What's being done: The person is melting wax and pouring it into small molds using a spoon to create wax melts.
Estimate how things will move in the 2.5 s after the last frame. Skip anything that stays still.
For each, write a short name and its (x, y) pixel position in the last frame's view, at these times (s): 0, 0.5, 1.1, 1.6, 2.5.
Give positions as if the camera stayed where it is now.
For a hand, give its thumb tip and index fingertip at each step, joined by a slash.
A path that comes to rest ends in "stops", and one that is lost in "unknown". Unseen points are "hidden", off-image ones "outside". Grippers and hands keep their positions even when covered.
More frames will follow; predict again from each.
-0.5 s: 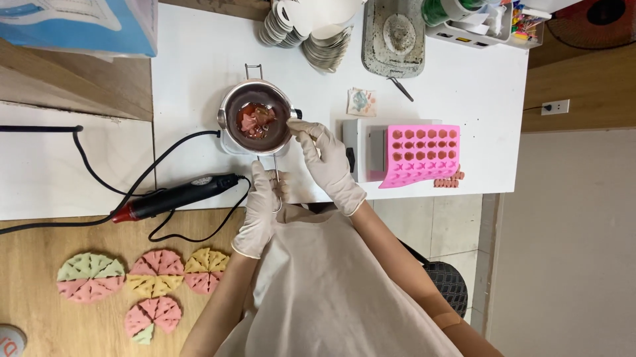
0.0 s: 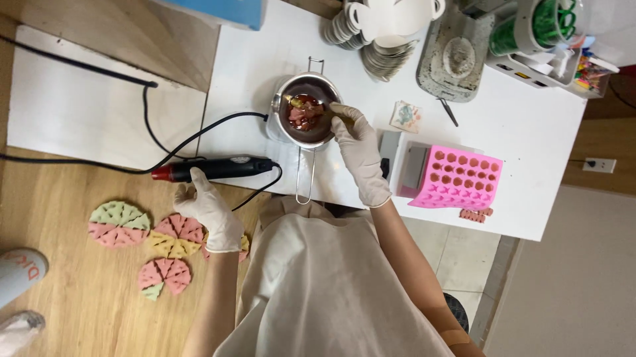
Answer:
black heat gun with red nozzle: (214, 170) (194, 169) (260, 213) (413, 193) (380, 194)
steel melting pot with wire handle: (307, 110) (307, 110) (307, 110) (292, 113) (303, 108)
small gold spoon: (313, 105) (312, 123) stops
left hand: (194, 172)/(186, 184) (185, 159)/(147, 179) (218, 198)/(181, 191) (305, 174)/(262, 139) (270, 159)/(261, 122)
right hand: (335, 120)/(330, 110) (328, 144)/(352, 105) (265, 252)/(251, 196) (425, 235)/(395, 185) (402, 212)/(373, 194)

